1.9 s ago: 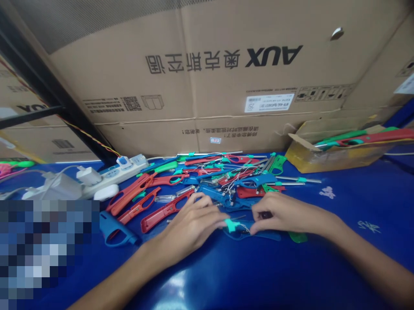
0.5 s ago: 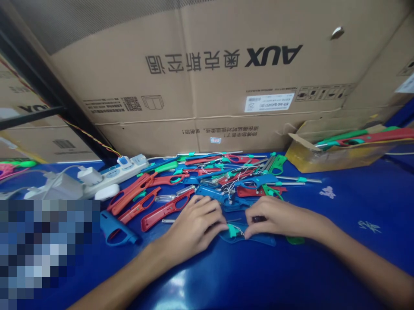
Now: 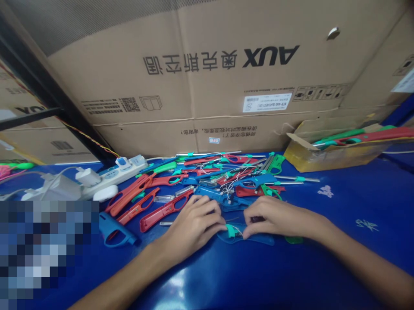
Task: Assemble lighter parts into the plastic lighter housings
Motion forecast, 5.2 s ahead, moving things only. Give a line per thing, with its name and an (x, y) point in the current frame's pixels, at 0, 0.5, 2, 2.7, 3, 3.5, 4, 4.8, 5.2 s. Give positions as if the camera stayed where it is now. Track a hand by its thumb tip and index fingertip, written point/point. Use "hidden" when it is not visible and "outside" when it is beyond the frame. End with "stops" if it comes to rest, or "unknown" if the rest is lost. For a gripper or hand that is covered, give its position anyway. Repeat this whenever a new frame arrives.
right hand: (244, 240)/(253, 235) (244, 239)/(253, 236) (244, 240)/(256, 234) (246, 239)/(253, 231) (245, 242)/(252, 233) (244, 242)/(253, 234) (243, 240)/(240, 237) stops

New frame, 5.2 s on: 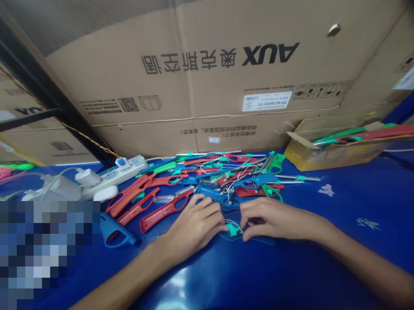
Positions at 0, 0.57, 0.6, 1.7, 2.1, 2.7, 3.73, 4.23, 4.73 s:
metal nozzle tube with green connector and wires: (232, 229) (232, 223) (232, 223) (231, 221) stops
left hand: (229, 227)/(223, 226) (228, 225)/(225, 224) (228, 224)/(225, 223) (228, 220)/(224, 219) (228, 219)/(224, 218) (226, 222)/(225, 221) (224, 220)/(225, 217) (223, 220)/(226, 219) (220, 218)/(218, 213)
right hand: (242, 243)/(243, 237) (242, 232)/(237, 222) (242, 230)/(236, 221) (242, 232)/(232, 223) (241, 233)/(232, 220) (243, 233)/(227, 220) (244, 236)/(227, 227) (244, 234)/(227, 227) unknown

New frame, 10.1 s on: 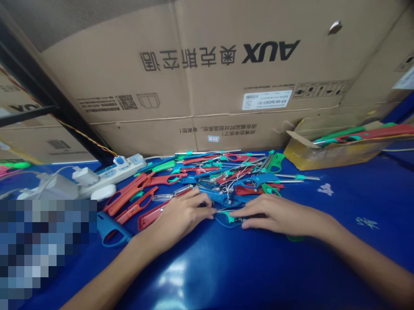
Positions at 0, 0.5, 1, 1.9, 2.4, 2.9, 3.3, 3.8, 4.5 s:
left hand: (212, 214)/(218, 217) (214, 217)/(218, 216) (214, 216)/(216, 215) (215, 223)/(217, 215) (216, 228)/(220, 217) (216, 228)/(219, 217) (216, 228)/(220, 217) (216, 228)/(220, 217) (219, 230)/(222, 215)

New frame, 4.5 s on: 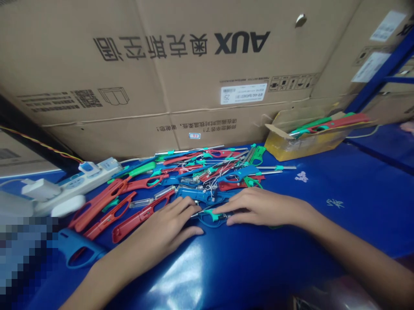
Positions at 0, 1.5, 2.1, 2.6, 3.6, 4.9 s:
left hand: (202, 231)/(205, 215) (200, 230)/(205, 214) (198, 230)/(204, 213) (199, 230)/(203, 213) (196, 218)/(197, 218) (198, 225)/(199, 216)
right hand: (228, 227)/(210, 216) (228, 226)/(210, 216) (229, 226)/(210, 216) (229, 227)/(210, 216) (229, 226)/(210, 216) (232, 223)/(217, 209)

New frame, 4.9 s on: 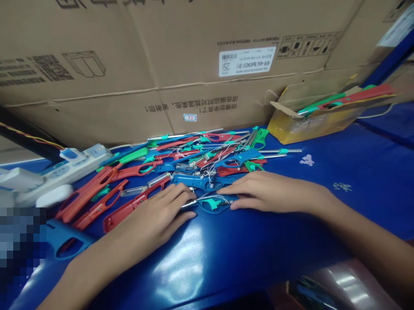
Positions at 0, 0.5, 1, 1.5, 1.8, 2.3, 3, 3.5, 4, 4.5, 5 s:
metal nozzle tube with green connector and wires: (213, 203) (211, 204) (210, 204) (210, 204) (211, 203) (209, 204) (209, 208) (204, 202) (206, 205) (204, 205) (209, 204)
left hand: (195, 213)/(197, 204) (194, 206)/(196, 204) (193, 205)/(195, 203) (193, 205)/(198, 204) (194, 206)/(200, 203) (199, 206)/(202, 203) (201, 204)/(201, 205) (194, 202)/(200, 201) (201, 205)/(198, 206) (199, 204)/(194, 208) (204, 203)/(198, 208)
right hand: (232, 210)/(215, 195) (230, 210)/(213, 202) (230, 210)/(212, 204) (229, 210)/(215, 207) (229, 210)/(210, 203) (226, 211)/(211, 201) (221, 214)/(216, 209) (221, 213)/(216, 207) stops

